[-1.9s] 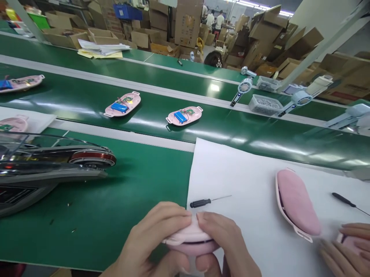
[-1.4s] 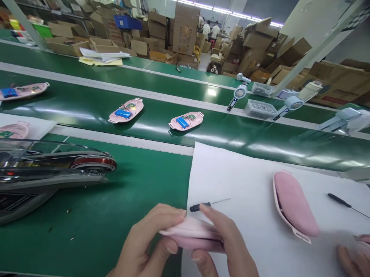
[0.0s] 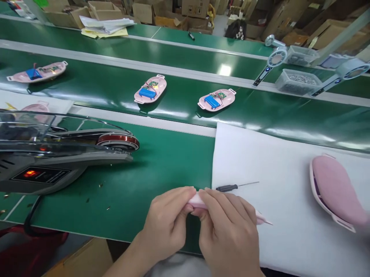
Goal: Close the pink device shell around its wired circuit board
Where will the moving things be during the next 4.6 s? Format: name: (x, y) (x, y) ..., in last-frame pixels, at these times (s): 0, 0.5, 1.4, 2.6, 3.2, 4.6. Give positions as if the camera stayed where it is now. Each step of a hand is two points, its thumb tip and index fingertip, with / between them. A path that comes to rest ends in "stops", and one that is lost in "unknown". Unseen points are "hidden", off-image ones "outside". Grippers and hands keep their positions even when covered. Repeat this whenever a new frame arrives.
pink oval device shell: (211, 205) (217, 204) (217, 200) (213, 200) stops
left hand: (188, 204)/(201, 195) (190, 205)/(203, 190) (202, 205)/(208, 188) (198, 204)/(207, 198) stops
right hand: (211, 202)/(199, 194) (230, 213)/(227, 198) (227, 210)/(228, 189) (229, 208)/(219, 200) (224, 208)/(220, 191) (225, 207)/(217, 197)

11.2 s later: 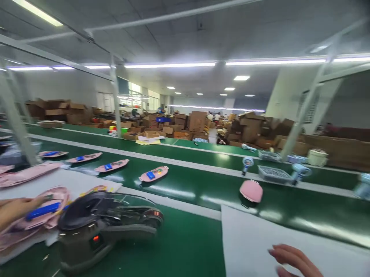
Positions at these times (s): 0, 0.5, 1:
small black-handled screwdriver: hidden outside (233, 232)

